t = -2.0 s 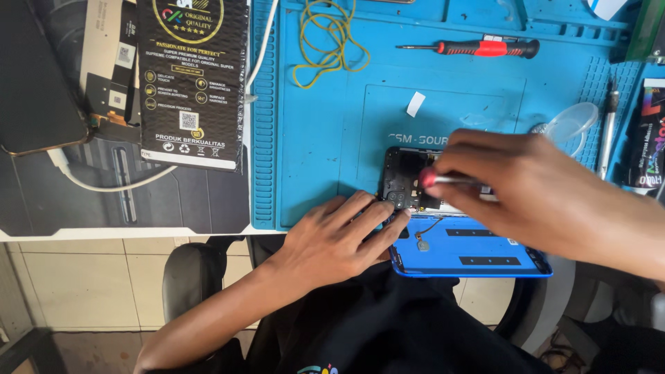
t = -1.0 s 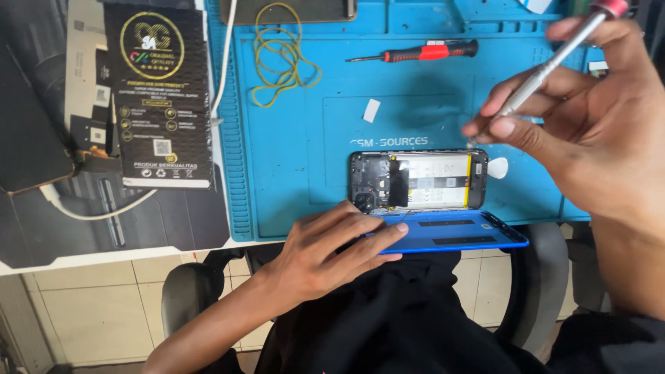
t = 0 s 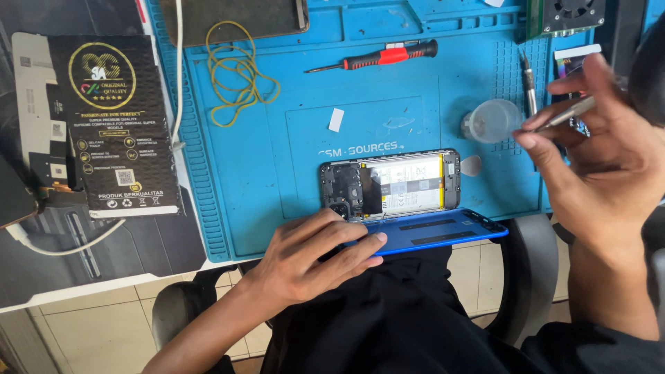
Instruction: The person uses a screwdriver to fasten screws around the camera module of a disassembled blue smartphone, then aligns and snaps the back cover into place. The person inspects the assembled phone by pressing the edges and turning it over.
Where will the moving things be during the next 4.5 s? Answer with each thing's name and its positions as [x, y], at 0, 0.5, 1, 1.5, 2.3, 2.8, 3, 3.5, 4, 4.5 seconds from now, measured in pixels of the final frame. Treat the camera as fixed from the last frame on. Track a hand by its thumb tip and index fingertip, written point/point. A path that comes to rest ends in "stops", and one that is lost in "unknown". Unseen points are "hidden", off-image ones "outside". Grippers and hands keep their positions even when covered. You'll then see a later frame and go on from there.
silver screwdriver with red cap: [574, 111] [572, 86] [563, 99] [567, 105] [570, 112] stops
right hand: [529, 138]/[589, 72] [519, 125]/[581, 47] [502, 126]/[602, 56] [496, 130]/[592, 68] [511, 136]/[598, 71] [509, 129]/[617, 65] [508, 127]/[612, 67] [508, 124]/[603, 69] [505, 135]/[616, 71] [506, 133]/[625, 73]

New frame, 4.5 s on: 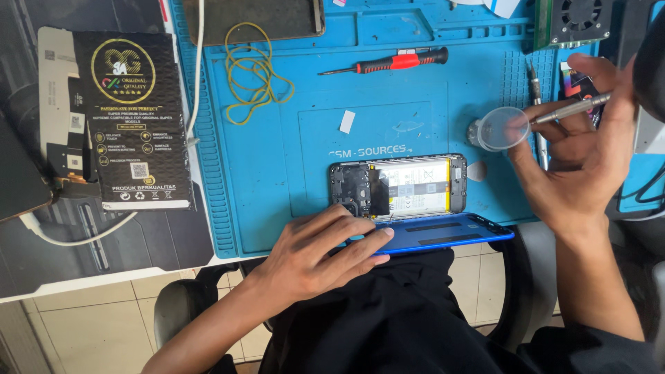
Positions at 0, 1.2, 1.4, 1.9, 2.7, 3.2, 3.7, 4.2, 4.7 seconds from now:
silver screwdriver with red cap: [574, 109] [577, 109] [573, 103] [573, 109] [578, 115] [576, 107] [584, 110] [620, 120] [546, 168]
blue phone back cover: [434, 233] [436, 232] [436, 233] [436, 232] [436, 232] [437, 232] [443, 230] [469, 242] [486, 240]
left hand: [384, 254]/[387, 231] [386, 255]/[388, 230] [384, 256]/[388, 230] [385, 255]/[388, 229] [385, 255]/[389, 230] [385, 255]/[388, 229] [394, 253]/[401, 231] [440, 259]/[448, 234] [460, 245]/[467, 206]
right hand: [510, 131]/[629, 66] [503, 138]/[637, 80] [502, 139]/[624, 68] [509, 138]/[618, 71] [503, 140]/[637, 82] [503, 140]/[645, 92] [533, 140]/[651, 84] [558, 131]/[652, 81] [519, 192]/[546, 153]

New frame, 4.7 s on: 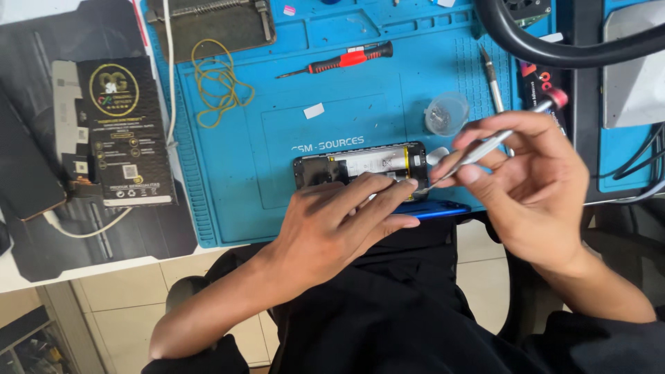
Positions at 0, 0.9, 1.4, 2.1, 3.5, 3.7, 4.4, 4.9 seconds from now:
silver screwdriver with red cap: [488, 145] [461, 157] [452, 160] [451, 156] [492, 231] [482, 248] [490, 232] [481, 245]
blue phone back cover: [405, 212] [395, 213] [403, 218] [393, 216] [377, 217] stops
left hand: [409, 225]/[405, 186] [376, 217]/[394, 190] [379, 227]/[390, 210] [377, 220]/[385, 201] [382, 206]/[373, 196] [380, 204]/[370, 200] [384, 141]/[370, 137] [457, 89]/[455, 91]
right hand: [467, 171]/[485, 131] [445, 177]/[446, 142] [424, 203]/[431, 140] [410, 212]/[418, 141] [407, 220]/[462, 208] [398, 221]/[451, 223] [408, 202]/[446, 201] [402, 215]/[437, 218]

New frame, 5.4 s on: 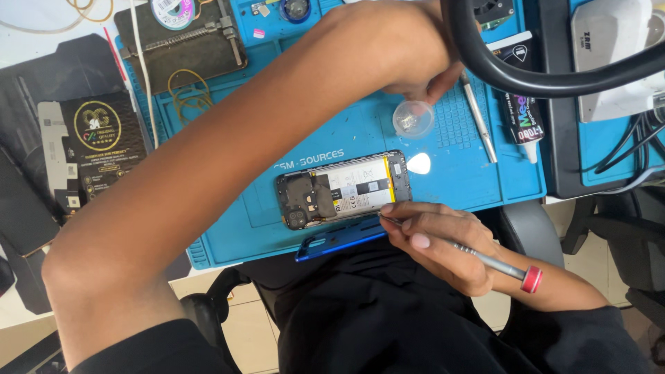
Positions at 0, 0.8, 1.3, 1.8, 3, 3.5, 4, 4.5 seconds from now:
silver screwdriver with red cap: [468, 251] [470, 246] [476, 240] [466, 222] [460, 227] [461, 232] [461, 247] [467, 242]
left hand: [433, 99]/[430, 95] [298, 51]/[296, 40] unknown
right hand: [387, 224]/[420, 227] [391, 219]/[423, 224] [409, 206]/[430, 205] [409, 203]/[424, 187] [413, 212]/[427, 190] [415, 213]/[429, 202] [406, 218]/[415, 219] [415, 212]/[435, 213]

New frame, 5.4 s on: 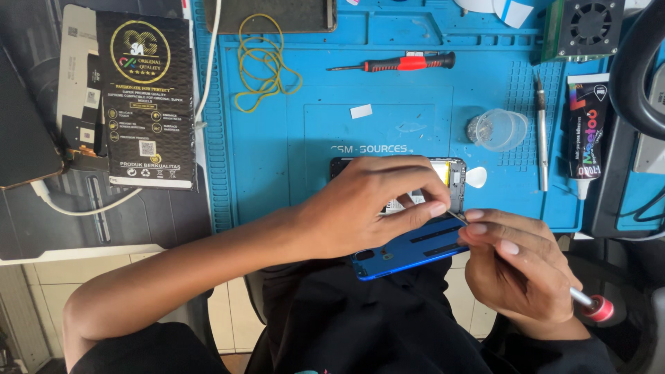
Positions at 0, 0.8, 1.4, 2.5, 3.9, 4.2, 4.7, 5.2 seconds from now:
silver screwdriver with red cap: [530, 267] [533, 254] [410, 219] [398, 220] [398, 229] stops
blue phone back cover: [420, 247] [420, 242] [405, 245] [399, 248] [408, 255] [408, 255] [407, 256] [400, 264]
left hand: [439, 213]/[436, 204] [382, 272]/[383, 258] [361, 252]/[348, 243] [359, 261]/[346, 249] [355, 245]/[354, 232] stops
right hand: [472, 224]/[510, 235] [476, 218]/[504, 205] [395, 233]/[393, 193] [391, 236]/[389, 200] [388, 252]/[381, 218] [385, 249]/[385, 217] [385, 248]/[383, 213] [397, 262]/[363, 236]

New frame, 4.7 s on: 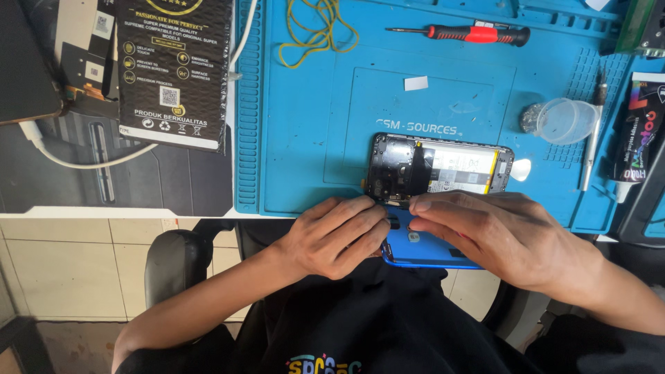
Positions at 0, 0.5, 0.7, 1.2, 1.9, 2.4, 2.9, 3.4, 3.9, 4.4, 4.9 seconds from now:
silver screwdriver with red cap: [442, 218] [445, 219] [447, 220] [451, 221] [507, 200] [402, 186] [401, 190] [401, 187] [397, 183] [408, 189] [406, 182]
blue phone back cover: [442, 247] [434, 254] [437, 254] [448, 244] [455, 242] [441, 246] [431, 246] stops
right hand: [421, 237]/[432, 201] [433, 253]/[409, 224] [440, 252]/[417, 218] [436, 235]/[450, 196] [469, 212]/[467, 186] [433, 215]/[404, 197] [441, 216]/[422, 202] [430, 216]/[419, 197] [412, 217]/[425, 207] [434, 216]/[414, 197] [418, 214]/[415, 199]

